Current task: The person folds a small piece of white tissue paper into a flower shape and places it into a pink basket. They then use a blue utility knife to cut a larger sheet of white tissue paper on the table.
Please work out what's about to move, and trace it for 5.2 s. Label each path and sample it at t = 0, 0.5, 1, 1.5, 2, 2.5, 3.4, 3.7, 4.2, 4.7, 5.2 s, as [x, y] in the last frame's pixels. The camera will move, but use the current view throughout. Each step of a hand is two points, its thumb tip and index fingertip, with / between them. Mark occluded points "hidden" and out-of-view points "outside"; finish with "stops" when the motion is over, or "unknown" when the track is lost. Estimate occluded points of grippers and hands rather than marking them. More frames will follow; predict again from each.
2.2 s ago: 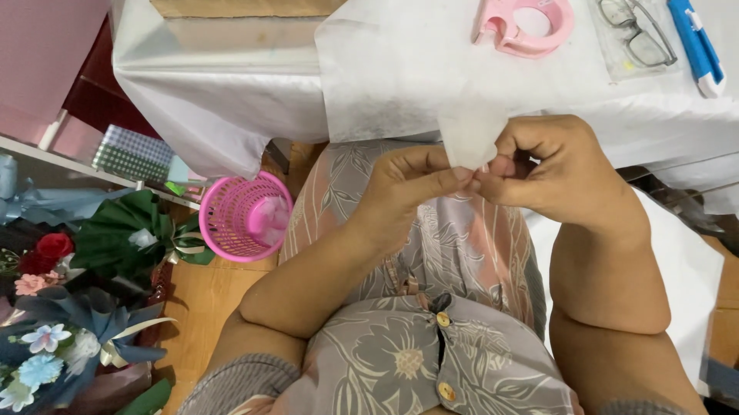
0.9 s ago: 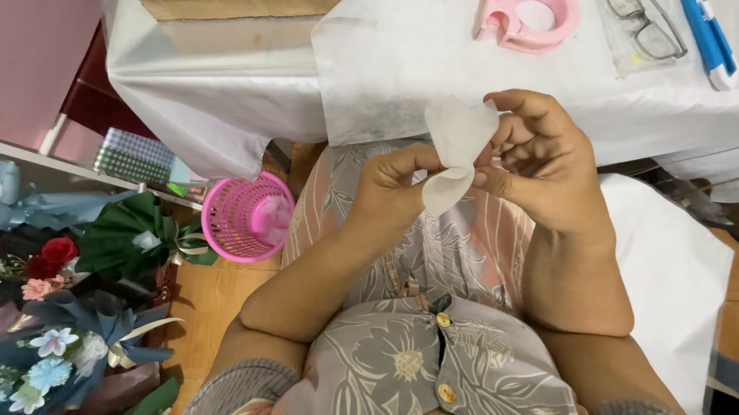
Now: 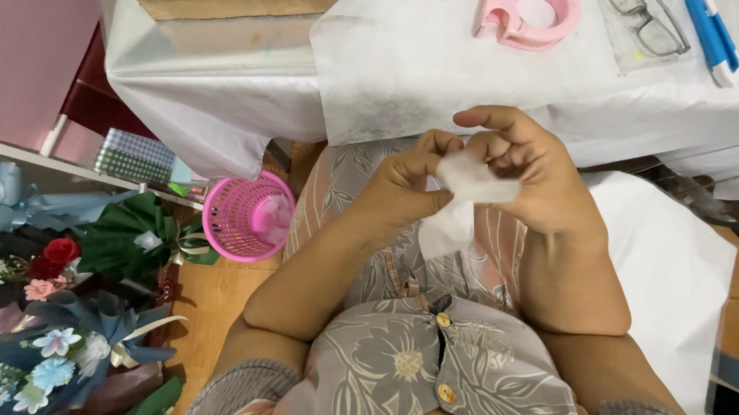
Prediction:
small white tissue paper flower: [462, 198] [471, 144] [466, 123] [467, 131] [462, 130] [461, 153] [466, 115] [475, 115] [477, 136] [466, 136] [446, 123]
left hand: [463, 200]/[457, 184] [460, 171]/[451, 148] [455, 163]/[453, 155] [454, 160]/[458, 148] [449, 156]/[450, 147] [453, 164]/[451, 143] [464, 180]/[473, 146] [472, 195]/[478, 150] [473, 173]/[456, 120] [461, 167]/[440, 162] [450, 155]/[451, 149]
right hand: [458, 188]/[458, 118] [463, 166]/[492, 98] [469, 165]/[495, 93] [464, 156]/[501, 83] [458, 157]/[495, 90] [467, 158]/[491, 92] [466, 149]/[514, 79] [469, 150]/[532, 69] [464, 150]/[536, 85] [459, 158]/[513, 101] [468, 156]/[515, 91]

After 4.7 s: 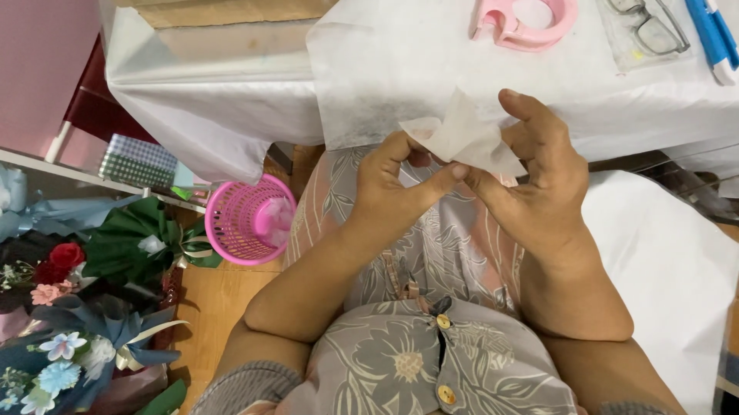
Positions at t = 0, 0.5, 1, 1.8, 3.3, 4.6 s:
small white tissue paper flower: [464, 138] [444, 125] [433, 119] [441, 155] [473, 139] [465, 132]
left hand: [459, 169]/[438, 165] [449, 157]/[449, 151] [443, 153]/[446, 144] [456, 180]/[452, 151] [461, 173]/[447, 157] [452, 162]/[448, 149]
right hand: [458, 160]/[511, 103] [466, 158]/[512, 93] [462, 161]/[513, 95] [457, 173]/[451, 101] [461, 155]/[476, 143] [456, 154]/[468, 148]

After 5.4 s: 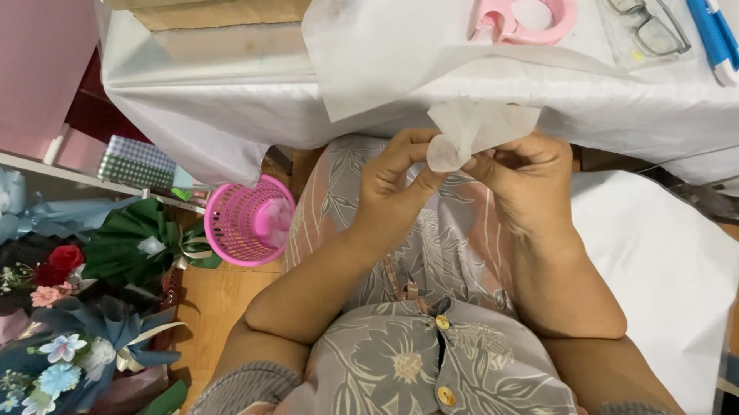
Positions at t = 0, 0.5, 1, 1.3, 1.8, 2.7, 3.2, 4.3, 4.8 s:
small white tissue paper flower: [473, 130] [489, 154] [489, 153] [489, 155] [495, 154] [394, 176] [299, 175] [195, 193] [232, 207]
left hand: [450, 165]/[452, 154] [438, 188]/[462, 154] [407, 210]/[479, 168] [410, 218]/[485, 164] [444, 228]/[474, 164] [379, 173]/[385, 170] [289, 180]/[289, 174] [192, 216]/[177, 196] [211, 237]/[205, 221]
right hand: [455, 156]/[472, 139] [457, 145]/[478, 138] [441, 184]/[472, 141] [445, 169]/[470, 130] [432, 184]/[459, 120] [416, 181]/[416, 167] [321, 184]/[319, 179] [200, 188]/[197, 184] [246, 205]/[239, 200]

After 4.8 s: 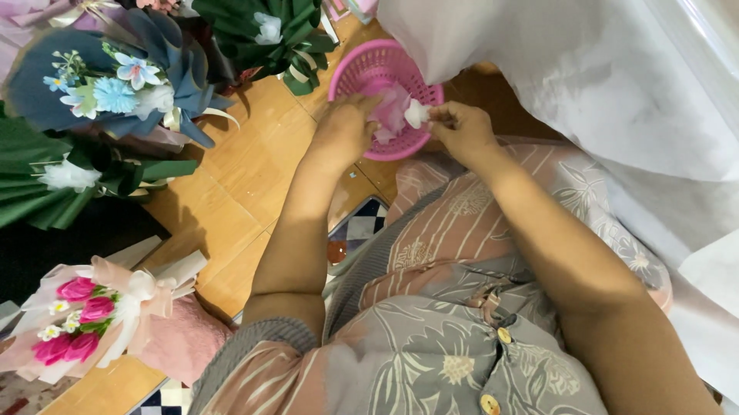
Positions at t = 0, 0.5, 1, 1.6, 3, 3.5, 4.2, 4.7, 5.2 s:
large white tissue paper sheet: [716, 259] [716, 259] [716, 259] outside outside outside outside outside outside
left hand: [375, 126]/[382, 102] [385, 128]/[390, 106] [475, 184]/[487, 159] [700, 268]/[678, 264] outside [683, 252]/[685, 274] outside outside outside
right hand: [431, 126]/[429, 113] [455, 129]/[453, 116] [531, 238]/[526, 223] outside outside outside outside outside outside

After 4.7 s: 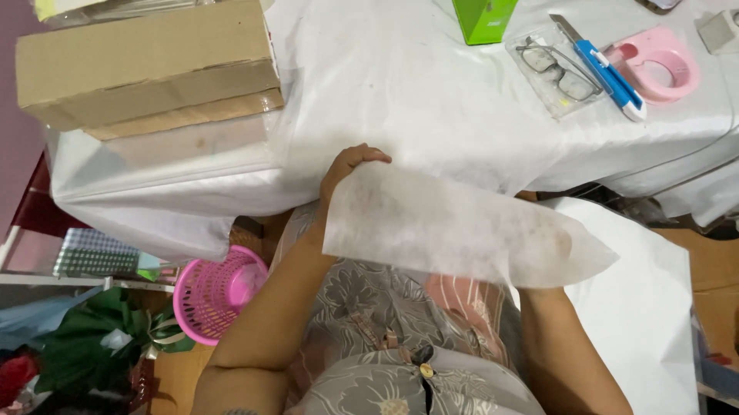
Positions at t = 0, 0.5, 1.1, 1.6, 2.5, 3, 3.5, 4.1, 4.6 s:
large white tissue paper sheet: [456, 228] [456, 181] [429, 169] [410, 179] [403, 118] [398, 105] [409, 107] [416, 146] [310, 176]
left hand: [380, 172]/[379, 156] [414, 157]/[392, 120] [389, 165]/[365, 132] [352, 192]/[311, 172] [326, 103]/[326, 105] [325, 107]/[312, 102] [329, 111]/[303, 89] [387, 195]/[356, 170] [384, 198]/[362, 179]
right hand: [510, 206]/[501, 197] [498, 199]/[492, 194] [474, 182]/[476, 179] [486, 177]/[500, 170] [503, 73]/[508, 66] [477, 148]/[480, 153] [500, 156]/[503, 156] [483, 183]/[478, 174] [373, 303]/[398, 220]

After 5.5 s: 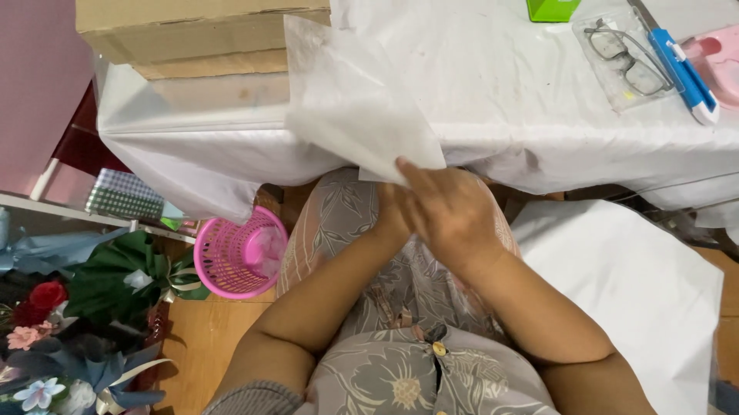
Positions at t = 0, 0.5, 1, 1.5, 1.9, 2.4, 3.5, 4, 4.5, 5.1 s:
large white tissue paper sheet: [364, 104] [456, 94] [458, 98] [445, 102] [442, 102] [445, 100] [447, 106] [442, 75] [445, 74] [435, 82]
left hand: [430, 177]/[424, 160] [412, 157]/[394, 193] [397, 154]/[393, 139] [384, 153]/[368, 130] [380, 150]/[370, 130] [383, 146]/[381, 142] [379, 156]/[389, 164] [380, 128]/[392, 136] [380, 107]/[369, 141] [416, 60]/[401, 27]
right hand: [403, 192]/[399, 170] [539, 105]/[569, 78] [529, 106]/[561, 60] [450, 135]/[455, 84] [446, 132]/[455, 82] [443, 135]/[453, 81] [515, 135]/[538, 118] [513, 96]/[537, 68] [508, 99]/[526, 75] [507, 99]/[523, 78]

